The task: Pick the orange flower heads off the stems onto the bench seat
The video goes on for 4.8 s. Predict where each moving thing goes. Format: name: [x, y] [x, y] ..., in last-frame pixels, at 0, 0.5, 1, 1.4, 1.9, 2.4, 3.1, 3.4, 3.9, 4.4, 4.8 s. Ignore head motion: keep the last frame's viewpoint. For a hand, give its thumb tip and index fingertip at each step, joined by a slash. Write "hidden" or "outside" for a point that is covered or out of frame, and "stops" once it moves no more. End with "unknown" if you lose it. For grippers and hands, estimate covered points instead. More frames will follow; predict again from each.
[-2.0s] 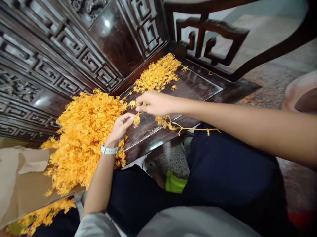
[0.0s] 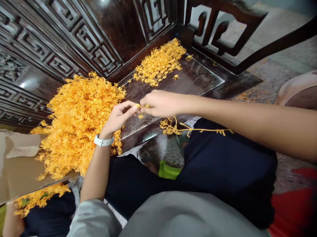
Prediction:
orange flower stem: [166, 123] [161, 129] [180, 151] [159, 126] [155, 115] [169, 99] [149, 104] [132, 114] [128, 121] [118, 119] [121, 115]
left hand: [137, 107]/[139, 110] [127, 99]/[124, 102] [143, 95]/[145, 86] [124, 107]/[138, 114] [128, 107]/[133, 110] [158, 153]/[164, 152] [136, 98]/[139, 96] [126, 102]/[132, 103] [129, 111]/[134, 114] [116, 105]/[124, 114] [118, 103]/[122, 114]
right hand: [144, 111]/[148, 116] [143, 156]/[149, 158] [156, 166]/[161, 165] [136, 120]/[142, 124] [127, 99]/[135, 103] [153, 88]/[157, 89] [138, 100]/[135, 100] [115, 101]/[126, 108] [119, 102]/[128, 102] [115, 109]/[121, 109] [117, 110]/[128, 111]

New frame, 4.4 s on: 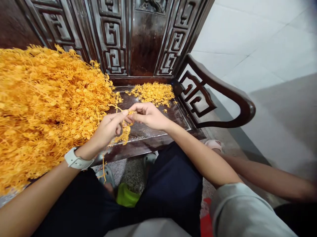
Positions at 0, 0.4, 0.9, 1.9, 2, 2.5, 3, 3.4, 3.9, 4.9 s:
orange flower stem: [123, 128] [126, 125] [129, 128] [120, 124] [122, 126] [100, 127] [125, 127] [129, 126] [132, 126] [133, 129]
small orange flower head: hidden hidden hidden [131, 116] [136, 118] [156, 188] [162, 96] [156, 87] hidden hidden
left hand: [129, 114]/[129, 125] [127, 112]/[124, 124] [132, 116]/[132, 119] [129, 113]/[127, 115] [134, 117]/[129, 117] [106, 102]/[100, 105] [126, 115]/[124, 117] [132, 122]/[129, 123] [136, 125]/[133, 121] [141, 133]/[133, 125]
right hand: [128, 119]/[129, 119] [130, 120]/[135, 125] [133, 122]/[137, 128] [135, 118]/[133, 113] [132, 125]/[135, 117] [165, 199]/[158, 187] [161, 88]/[163, 89] [170, 98]/[169, 99] [156, 100]/[158, 100] [141, 145]/[146, 141]

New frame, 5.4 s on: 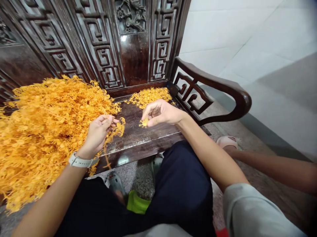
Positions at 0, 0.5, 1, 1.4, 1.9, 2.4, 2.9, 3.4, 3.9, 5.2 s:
orange flower stem: [115, 128] [120, 131] [123, 131] [124, 132] [120, 129] [121, 130] [122, 128] [121, 134] [128, 132] [126, 125]
small orange flower head: hidden hidden [131, 129] [128, 124] [129, 118] [129, 121] [128, 114] hidden hidden hidden
left hand: [114, 116]/[112, 118] [122, 119]/[120, 122] [117, 115]/[121, 117] [130, 126]/[127, 120] [133, 127]/[131, 127] [132, 130]/[130, 133] [132, 130]/[129, 133] [124, 130]/[123, 133] [130, 128]/[129, 129] [126, 124]/[123, 127]
right hand: [148, 128]/[143, 119] [152, 99]/[152, 97] [134, 121]/[133, 118] [128, 125]/[131, 122] [130, 117]/[135, 116] [128, 125]/[133, 123] [132, 109]/[135, 110] [144, 134]/[144, 129] [137, 112]/[138, 115] [148, 97]/[147, 101]

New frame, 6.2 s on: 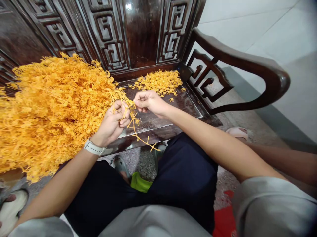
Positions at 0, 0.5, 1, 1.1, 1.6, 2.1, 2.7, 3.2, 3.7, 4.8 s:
orange flower stem: [129, 115] [128, 113] [136, 116] [132, 117] [127, 115] [119, 116] [121, 113] [109, 118] [115, 111] [120, 110]
left hand: [132, 114]/[125, 109] [127, 122]/[123, 112] [129, 126]/[122, 121] [124, 118]/[118, 116] [119, 107]/[116, 111] [110, 99]/[108, 106] [108, 104]/[105, 107] [104, 111]/[102, 114] [115, 108]/[110, 112] [126, 116]/[123, 118]
right hand: [131, 102]/[139, 106] [128, 102]/[134, 105] [142, 89]/[146, 91] [142, 100]/[147, 99] [152, 71]/[149, 77] [121, 115]/[124, 118] [133, 97]/[137, 96] [149, 106]/[152, 104] [151, 82]/[150, 84] [126, 101]/[135, 107]

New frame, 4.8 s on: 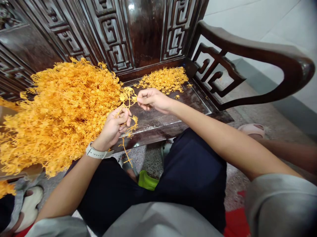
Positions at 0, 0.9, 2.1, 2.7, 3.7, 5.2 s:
orange flower stem: [126, 107] [127, 110] [146, 123] [133, 107] [131, 105] [128, 107]
left hand: [132, 113]/[130, 115] [136, 114]/[134, 116] [144, 131]/[145, 135] [133, 112]/[132, 117] [135, 109]/[135, 114] [129, 113]/[131, 118]
right hand: [132, 99]/[141, 104] [159, 81]/[161, 84] [156, 112]/[158, 106] [151, 79]/[157, 85] [152, 81]/[152, 82] [179, 46]/[168, 53]

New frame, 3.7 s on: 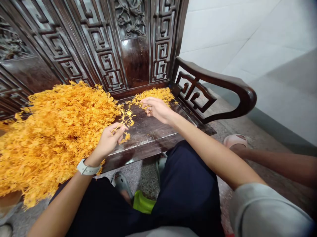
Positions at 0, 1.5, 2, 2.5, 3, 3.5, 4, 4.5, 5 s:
orange flower stem: [124, 122] [121, 125] [120, 121] [125, 132] [122, 127] [119, 110] [78, 77] hidden hidden
orange flower stem: hidden hidden hidden hidden hidden [123, 144] [127, 124] [134, 109] [129, 107]
left hand: [128, 126]/[127, 131] [122, 130]/[124, 134] [124, 123]/[127, 126] [130, 137]/[128, 144] [125, 131]/[127, 136] [123, 108]/[125, 112] [94, 75]/[90, 68] [126, 100]/[128, 93] [127, 95]/[133, 104]
right hand: [142, 102]/[142, 103] [160, 79]/[153, 83] [134, 110]/[133, 112] [142, 96]/[148, 103] [150, 101]/[147, 106] [141, 98]/[140, 104] [121, 118]/[123, 117] [132, 100]/[136, 101] [130, 106]/[132, 108]

